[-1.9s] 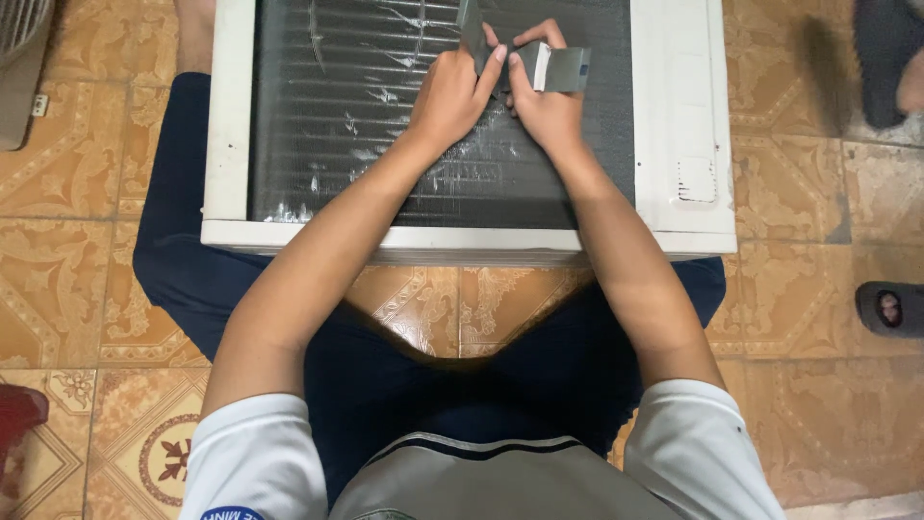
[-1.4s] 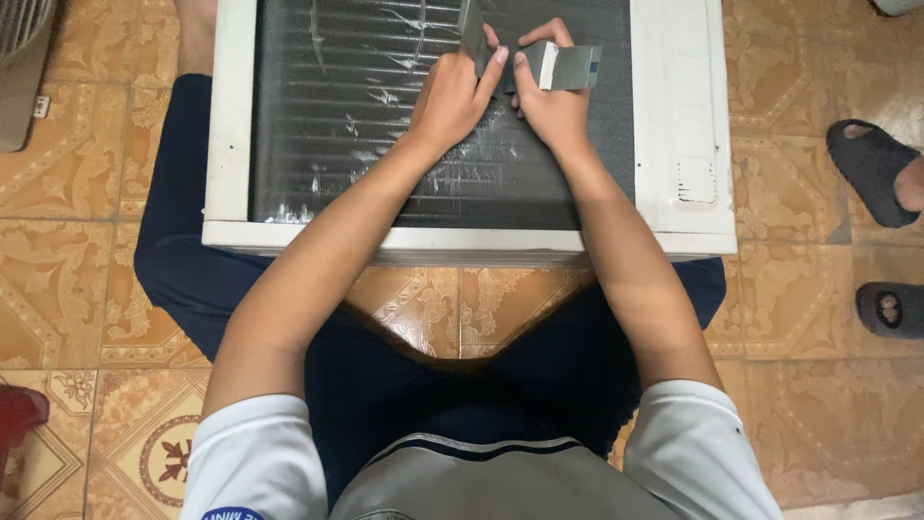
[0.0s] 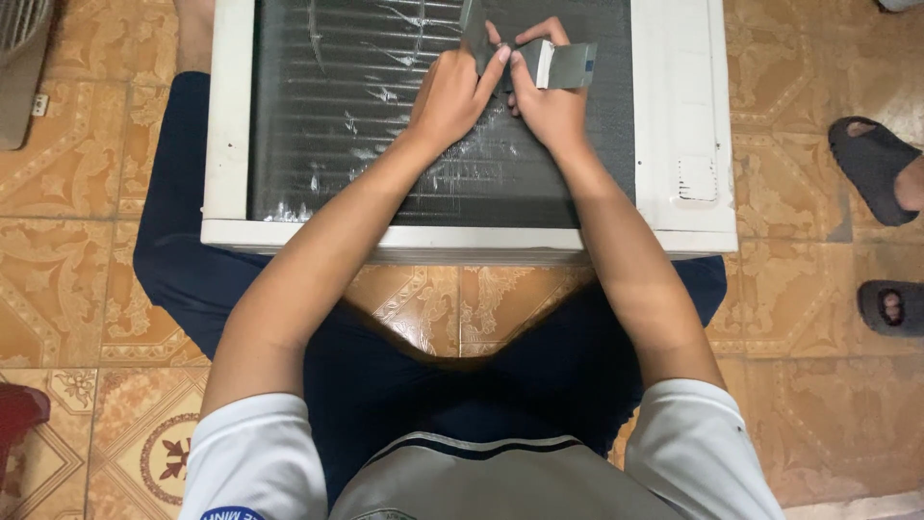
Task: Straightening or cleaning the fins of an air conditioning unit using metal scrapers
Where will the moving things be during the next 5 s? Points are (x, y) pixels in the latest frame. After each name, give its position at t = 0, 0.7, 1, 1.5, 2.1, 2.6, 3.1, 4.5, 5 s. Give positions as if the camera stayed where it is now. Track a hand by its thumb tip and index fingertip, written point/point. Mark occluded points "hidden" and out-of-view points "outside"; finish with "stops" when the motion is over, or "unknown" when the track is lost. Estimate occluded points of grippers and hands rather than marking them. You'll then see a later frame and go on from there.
plain bent metal scraper: (475, 30) (471, 31) (471, 32) (471, 33) (471, 33) (473, 34) (472, 33) (395, 13) (393, 44)
bent metal scraper with blue mark: (552, 65) (559, 64) (557, 64) (557, 64) (560, 65) (557, 64) (552, 65) (572, 55) (552, 68)
left hand: (500, 53)/(497, 38) (500, 57)/(496, 40) (500, 56)/(496, 44) (500, 55)/(495, 43) (500, 57)/(496, 41) (501, 56)/(495, 39) (501, 58)/(494, 50) (424, 29)/(435, 28) (425, 81)/(424, 55)
right hand: (514, 56)/(522, 42) (522, 56)/(530, 41) (521, 57)/(528, 41) (520, 57)/(530, 41) (523, 56)/(530, 42) (521, 57)/(529, 42) (515, 59)/(524, 43) (540, 54)/(545, 30) (503, 74)/(523, 41)

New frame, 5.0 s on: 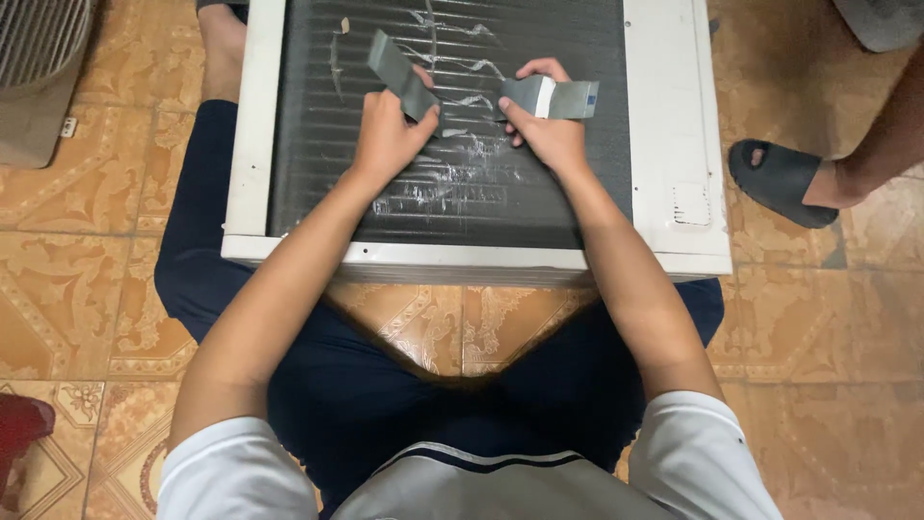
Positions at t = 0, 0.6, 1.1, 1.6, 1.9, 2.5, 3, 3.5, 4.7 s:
plain bent metal scraper: (403, 78) (406, 78) (420, 79) (425, 80) stops
bent metal scraper with blue mark: (549, 98) (542, 95) (516, 109) stops
left hand: (431, 111)/(431, 88) (433, 110)/(415, 127) (443, 101)/(432, 120) (445, 103)/(431, 125) (443, 103)/(431, 121) (444, 101)/(428, 133) (448, 98)/(432, 123) stops
right hand: (504, 104)/(522, 75) (493, 97)/(497, 71) (477, 108)/(475, 83) (475, 112)/(474, 87) (474, 118)/(477, 92) (474, 112)/(472, 89) stops

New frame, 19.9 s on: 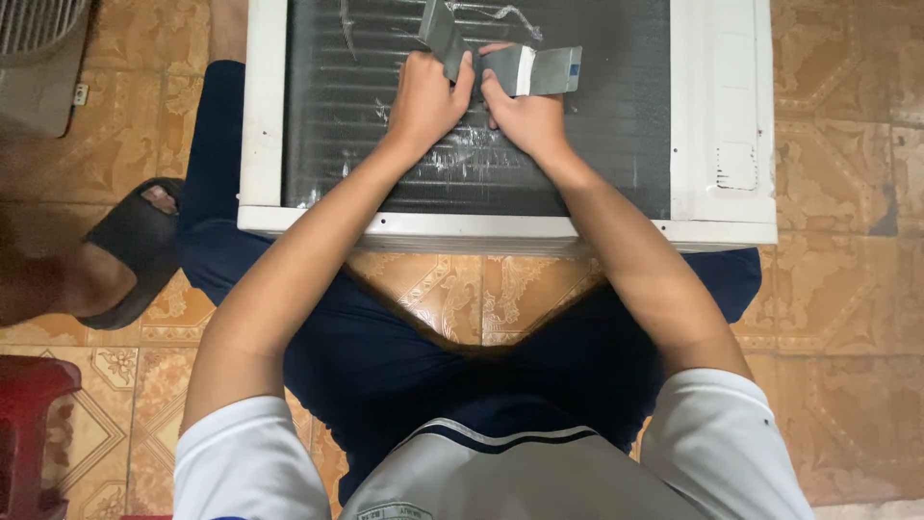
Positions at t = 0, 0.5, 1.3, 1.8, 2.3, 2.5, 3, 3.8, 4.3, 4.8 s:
plain bent metal scraper: (442, 36) (438, 37) (437, 38) (446, 43) (418, 34) stops
bent metal scraper with blue mark: (528, 71) (528, 70) (527, 69) (528, 70) (547, 62) (553, 58) (530, 68) (516, 72) (521, 70) (532, 68)
left hand: (465, 60)/(457, 81) (462, 62)/(458, 88) (462, 62)/(456, 80) (465, 68)/(453, 93) (452, 46)/(449, 72) (447, 49)/(442, 83) stops
right hand: (488, 77)/(485, 53) (486, 67)/(487, 37) (486, 71)/(485, 44) (487, 70)/(485, 47) (501, 60)/(501, 35) (508, 57)/(506, 35) (485, 68)/(481, 42) (478, 73)/(471, 53) (481, 73)/(476, 50) (486, 72)/(482, 48)

